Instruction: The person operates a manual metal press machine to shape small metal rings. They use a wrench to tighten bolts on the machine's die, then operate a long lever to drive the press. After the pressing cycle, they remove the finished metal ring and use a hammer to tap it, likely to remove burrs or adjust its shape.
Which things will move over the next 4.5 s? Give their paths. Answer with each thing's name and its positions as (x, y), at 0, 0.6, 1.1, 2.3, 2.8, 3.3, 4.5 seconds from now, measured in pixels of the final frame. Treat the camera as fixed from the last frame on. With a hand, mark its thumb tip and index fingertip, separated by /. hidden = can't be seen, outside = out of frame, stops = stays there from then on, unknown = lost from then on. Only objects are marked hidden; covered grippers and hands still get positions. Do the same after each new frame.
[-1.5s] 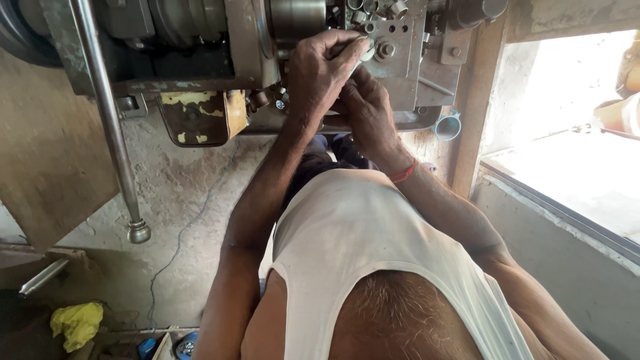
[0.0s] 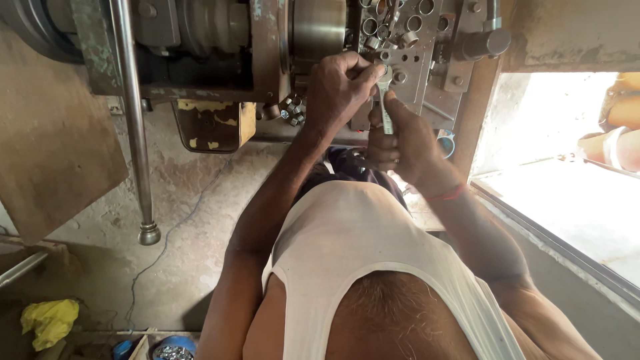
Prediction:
open-ended steel wrench: (386, 105) (400, 94) (400, 96) (382, 112) stops
L-shaped hex key: hidden hidden hidden (428, 101) (445, 107) (445, 102) (397, 61)
left hand: (380, 68)/(372, 77) (373, 70)/(374, 80) (369, 80)/(369, 88) (392, 69)/(376, 67) (360, 86)/(363, 55) (370, 85)/(368, 42) (368, 82)/(366, 42)
right hand: (390, 102)/(379, 124) (405, 101)/(394, 103) (402, 110)/(395, 123) (433, 115)/(439, 106) (447, 114)/(449, 107) (458, 102)/(460, 92) (386, 59)/(393, 51)

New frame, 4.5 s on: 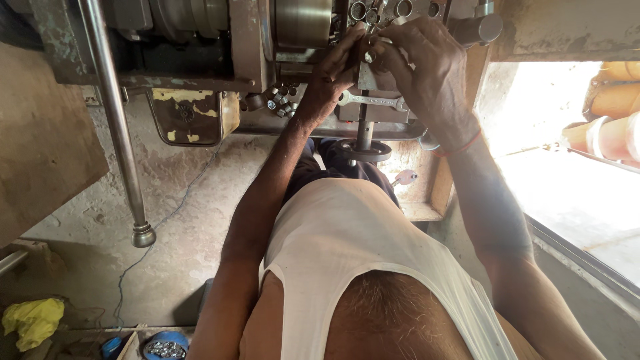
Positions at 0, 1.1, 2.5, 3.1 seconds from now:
right hand: (381, 45)/(389, 36) (434, 81)/(420, 69) (466, 34)/(439, 32) (430, 12)/(434, 50)

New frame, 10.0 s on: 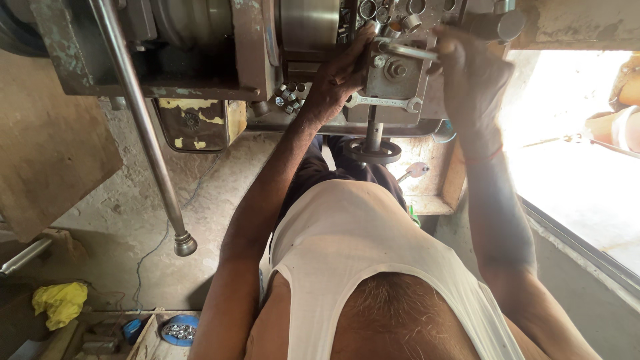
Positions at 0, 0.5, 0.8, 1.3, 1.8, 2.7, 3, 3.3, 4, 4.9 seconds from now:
L-shaped hex key: (410, 52) (402, 54) (410, 59) (410, 71) (394, 57) (365, 18) hidden hidden hidden hidden
left hand: (371, 78)/(367, 29) (372, 80)/(370, 33) (373, 81)/(371, 36) (375, 84)/(372, 37) (345, 85)/(343, 47) (356, 88)/(353, 84) (356, 99)/(357, 71) (370, 91)/(364, 56) (351, 98)/(354, 56) (348, 92)/(333, 62)
right hand: (452, 40)/(438, 31) (419, 59)/(421, 57) (410, 60)/(424, 66) (410, 67)/(423, 80) (381, 71)/(409, 58) (367, 31)/(370, 27) (377, 47)/(404, 13) (393, 33)/(425, 26) (372, 38)/(398, 62) (442, 87)/(443, 79)

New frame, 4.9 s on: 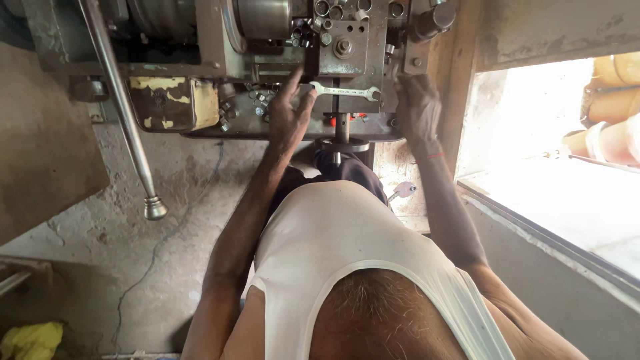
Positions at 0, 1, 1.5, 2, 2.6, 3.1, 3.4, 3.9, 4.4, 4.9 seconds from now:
open-ended steel wrench: (345, 92) (357, 114) (333, 80) (307, 83) (267, 107) (312, 80) (309, 80) (303, 82) (299, 81) (273, 86)
left hand: (314, 92)/(300, 67) (312, 92)/(319, 96) (334, 82)/(315, 44) (304, 86)/(302, 47) (292, 81)/(286, 48) (314, 78)/(300, 44) (315, 84)/(304, 50) (301, 77)/(299, 52) (253, 106)/(257, 107) (249, 99)/(271, 91)
right hand: (399, 83)/(399, 76) (360, 124)/(359, 115) (336, 82)/(322, 98) (304, 86)/(291, 92) (259, 106)/(258, 127) (308, 77)/(297, 95) (305, 78)/(296, 93) (298, 77)/(289, 92) (276, 70)/(274, 87) (248, 84)/(256, 112)

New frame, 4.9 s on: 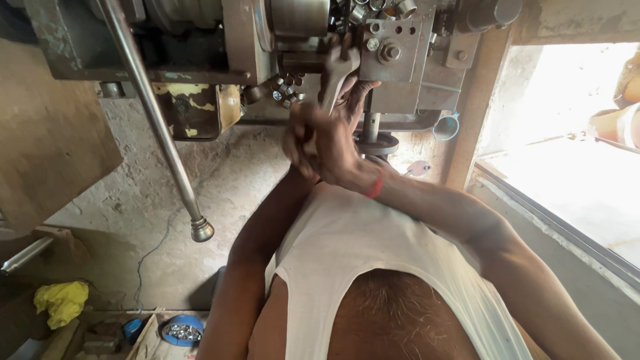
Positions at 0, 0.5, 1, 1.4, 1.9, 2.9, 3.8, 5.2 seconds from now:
open-ended steel wrench: (326, 102) (380, 95) (377, 93) (373, 94) (362, 85) hidden (455, 77) hidden
long steel lever with ball end: (153, 114) (153, 114) (153, 114) (153, 114) (153, 114) (153, 114) (153, 114) (166, 115)
steel feed lever with cylindrical hub: (507, 8) (507, 8) (507, 8) (507, 8) (507, 8) (507, 8) (507, 8) outside
left hand: (292, 107)/(319, 101) (371, 85)/(369, 61) (370, 82)/(362, 50) (365, 81)/(358, 53) (334, 115)/(361, 47) (343, 106)/(337, 84) (119, 227)/(112, 197) (216, 167)/(213, 164)
right hand: (301, 103)/(305, 130) (386, 80)/(372, 122) (375, 76)/(364, 112) (367, 80)/(368, 114) (332, 93)/(347, 101) (436, 108)/(396, 154) (458, 92)/(464, 83) outside

